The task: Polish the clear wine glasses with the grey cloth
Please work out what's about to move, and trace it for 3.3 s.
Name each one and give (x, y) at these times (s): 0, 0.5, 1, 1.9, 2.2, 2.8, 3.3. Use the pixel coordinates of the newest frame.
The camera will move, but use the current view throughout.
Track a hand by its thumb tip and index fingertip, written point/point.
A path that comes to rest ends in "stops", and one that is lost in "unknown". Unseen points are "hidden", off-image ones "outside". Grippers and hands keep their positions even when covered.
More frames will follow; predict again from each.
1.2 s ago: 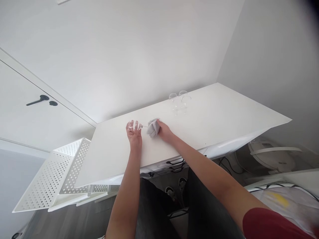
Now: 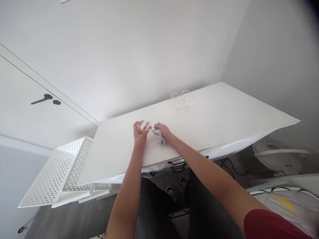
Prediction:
clear wine glass: (146, 127) (149, 130) (141, 128) (177, 114) (193, 110) (188, 109) (191, 108)
grey cloth: (158, 135) (157, 145) (152, 139) (183, 133) (197, 131) (193, 130) (194, 127)
left hand: (145, 130)/(140, 122) (143, 129)/(145, 121) (141, 128)/(135, 120) (137, 126)/(142, 124) (138, 127)/(142, 128) stops
right hand: (154, 127)/(156, 129) (147, 136)/(149, 139) (151, 140)/(146, 138) (182, 134)/(178, 129) (197, 130)/(191, 124) (194, 129)/(187, 123) (196, 128)/(191, 122)

